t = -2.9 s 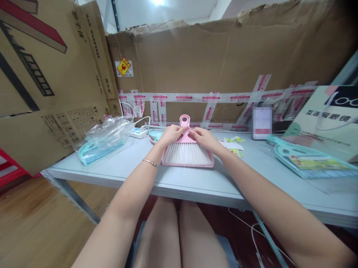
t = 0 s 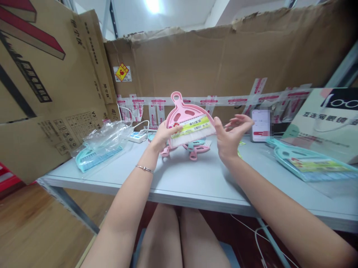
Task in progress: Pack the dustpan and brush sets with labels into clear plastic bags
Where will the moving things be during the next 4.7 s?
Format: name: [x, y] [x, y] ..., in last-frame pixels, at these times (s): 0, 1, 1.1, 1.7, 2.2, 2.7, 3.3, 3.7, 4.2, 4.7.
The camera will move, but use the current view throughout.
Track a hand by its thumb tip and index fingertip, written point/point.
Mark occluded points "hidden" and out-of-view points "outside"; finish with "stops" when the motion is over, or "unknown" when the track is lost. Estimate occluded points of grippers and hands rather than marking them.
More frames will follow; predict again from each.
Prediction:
pink dustpan: [189, 124] [194, 130] [192, 129] [201, 128] [192, 142] [192, 137] [194, 131] [197, 131] [191, 135] [188, 136]
pink brush with white bristles: [186, 119] [190, 126] [189, 124] [197, 123] [188, 139] [188, 131] [191, 126] [194, 127] [189, 131] [186, 132]
yellow-green paper label: [190, 127] [196, 132] [195, 131] [205, 126] [195, 140] [195, 135] [196, 133] [200, 133] [191, 135] [189, 138]
clear plastic bag: [108, 136] [117, 126] [132, 112] [175, 143] [164, 120] [183, 118] [187, 115] [192, 122] [189, 127] [188, 131]
left hand: [184, 128]/[181, 121] [112, 127]/[112, 127] [127, 121]/[128, 121] [167, 143]/[169, 143] [161, 128]/[163, 130] [178, 132]/[180, 131] [164, 121]/[158, 116] [186, 131]/[190, 133] [183, 141]/[183, 135] [184, 142]/[183, 138]
right hand: [212, 121]/[227, 118] [195, 132]/[195, 128] [195, 132]/[194, 128] [205, 127]/[203, 121] [196, 139]/[193, 134] [194, 136]/[194, 132] [196, 133]/[196, 129] [197, 134]/[198, 130] [200, 133]/[199, 134] [198, 136]/[212, 132]

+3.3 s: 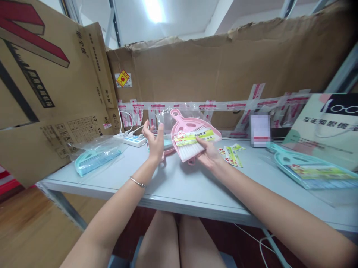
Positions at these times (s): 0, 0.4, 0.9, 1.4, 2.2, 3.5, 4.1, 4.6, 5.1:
pink dustpan: [193, 136] [195, 136] [190, 140] [187, 140] [186, 139] [187, 136] [186, 136] [186, 134] [183, 132]
pink brush with white bristles: [190, 131] [192, 132] [188, 135] [185, 136] [185, 135] [186, 133] [185, 132] [186, 130] [182, 129]
yellow-green paper label: [194, 138] [198, 139] [189, 140] [187, 143] [186, 142] [186, 138] [185, 138] [186, 135] [182, 136]
clear plastic bag: [185, 121] [190, 127] [187, 132] [186, 136] [186, 137] [187, 136] [186, 137] [186, 134] [182, 133]
left hand: [162, 126]/[157, 121] [184, 136]/[189, 138] [182, 145]/[182, 140] [182, 146]/[181, 143] [179, 143]/[180, 142] [178, 143]/[176, 140] [172, 156]/[176, 134] [178, 142]/[172, 141] [171, 138]/[165, 142]
right hand: [195, 138]/[195, 134] [196, 138]/[196, 135] [199, 137]/[198, 139] [197, 141]/[211, 136] [198, 148]/[194, 144] [197, 141]/[196, 139] [197, 143]/[195, 137] [197, 144]/[195, 136] [189, 149]/[193, 136]

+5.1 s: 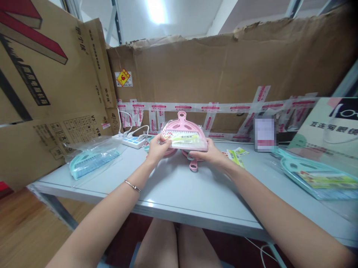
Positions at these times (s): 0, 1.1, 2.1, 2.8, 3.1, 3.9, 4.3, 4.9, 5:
pink dustpan: [184, 135] [188, 139] hidden [323, 168] stops
pink brush with white bristles: [183, 131] [187, 134] hidden [318, 162] stops
yellow-green paper label: [183, 138] [188, 145] hidden [328, 177] stops
clear plastic bag: [184, 136] [188, 141] hidden [325, 172] stops
mint green dustpan: [148, 147] [148, 147] [162, 143] [157, 139] [161, 130] [188, 151] [189, 151] [189, 155] [179, 156]
mint brush with blue bristles: hidden hidden [192, 150] [192, 150] [192, 150] hidden hidden [225, 138] [201, 150]
left hand: [172, 141]/[165, 145] [174, 141]/[169, 133] [159, 149]/[155, 146] [143, 125]/[137, 119] [140, 115]/[137, 108] [183, 143]/[188, 137] [184, 142]/[188, 137] [181, 144]/[186, 136] [184, 140]/[187, 137]
right hand: [191, 153]/[195, 139] [199, 137]/[201, 142] unknown

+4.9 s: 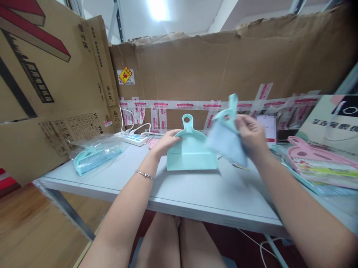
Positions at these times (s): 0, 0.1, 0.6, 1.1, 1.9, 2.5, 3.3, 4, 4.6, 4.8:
mint green dustpan: [191, 150] [181, 151] [194, 155] [197, 162] [198, 168] [196, 161] [196, 158] [193, 139] [195, 131] [200, 134]
mint brush with blue bristles: [227, 134] [203, 146] [195, 151] [196, 156] [197, 161] [195, 155] [195, 153] [190, 134] [189, 126] [195, 129]
yellow-green paper label: [238, 156] [238, 156] [238, 156] [238, 156] [238, 156] [238, 156] [221, 152] [197, 146] [200, 132] [203, 138]
left hand: [182, 140]/[188, 132] [185, 136]/[188, 133] [198, 143]/[197, 139] [197, 143]/[198, 144] [201, 147]/[198, 149] [197, 144]/[193, 147] [195, 150]/[192, 148] [191, 133]/[188, 133] [193, 135]/[188, 126] [194, 135]/[188, 128]
right hand: [224, 123]/[220, 124] [211, 131]/[208, 131] [203, 137]/[203, 137] [197, 141]/[196, 148] [198, 140]/[198, 146] [218, 133]/[219, 138] unknown

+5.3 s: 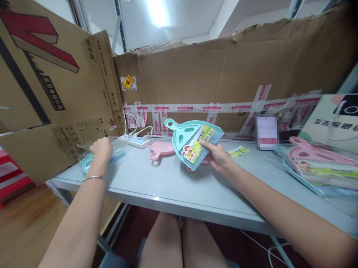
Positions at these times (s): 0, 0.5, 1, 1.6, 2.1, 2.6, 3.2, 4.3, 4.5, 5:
mint green dustpan: [195, 141] [196, 144] [195, 146] [195, 145] [197, 139] [203, 142] [193, 134] [192, 137] [191, 137] [197, 134]
mint brush with blue bristles: [190, 138] [192, 140] [190, 143] [191, 138] [193, 134] [199, 139] [191, 131] [191, 133] [190, 132] [197, 129]
yellow-green paper label: [199, 144] [202, 144] [198, 146] [197, 148] [200, 145] [203, 144] [192, 134] [190, 137] [190, 138] [196, 139]
clear plastic bag: [101, 147] [170, 122] [181, 126] [189, 132] [191, 131] [198, 143] [193, 138] [191, 142] [191, 138] [197, 133]
left hand: [109, 144]/[108, 143] [158, 126]/[162, 127] [177, 132]/[177, 136] [192, 145]/[191, 150] [176, 133]/[183, 136] [197, 148]/[200, 147] [179, 136]/[181, 136] [177, 141]/[179, 140] [179, 142]/[181, 142] [184, 139]/[177, 129]
right hand: [199, 142]/[199, 138] [202, 141]/[199, 138] [198, 144]/[196, 142] [197, 146]/[195, 142] [202, 143]/[201, 137] [204, 141]/[203, 138] [213, 135]/[216, 130] [206, 150]/[203, 138] [206, 139]/[204, 139] [208, 139]/[212, 134]

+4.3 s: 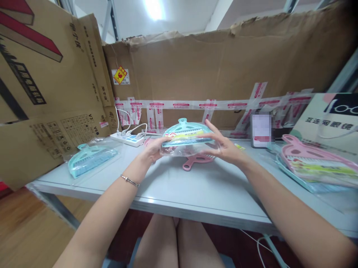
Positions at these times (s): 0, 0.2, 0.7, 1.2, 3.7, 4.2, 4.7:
mint green dustpan: [187, 136] [187, 135] [194, 131] [197, 125] [317, 153] stops
mint brush with blue bristles: [186, 130] [186, 130] [194, 126] [197, 120] [309, 146] stops
yellow-green paper label: [186, 136] [186, 136] [192, 137] [193, 134] [321, 158] stops
clear plastic bag: [187, 140] [187, 136] [194, 130] [196, 125] [320, 156] stops
pink dustpan: [150, 143] [150, 143] [150, 143] [150, 143] [159, 147] [156, 133] [163, 129]
left hand: [173, 139]/[174, 138] [174, 140]/[176, 140] [179, 137]/[172, 127] [178, 139]/[173, 138] [160, 155]/[155, 150] [149, 132]/[143, 128] [151, 97]/[158, 97]
right hand: [202, 149]/[200, 136] [202, 137]/[201, 137] [205, 137]/[208, 131] [209, 138]/[215, 126] outside unknown

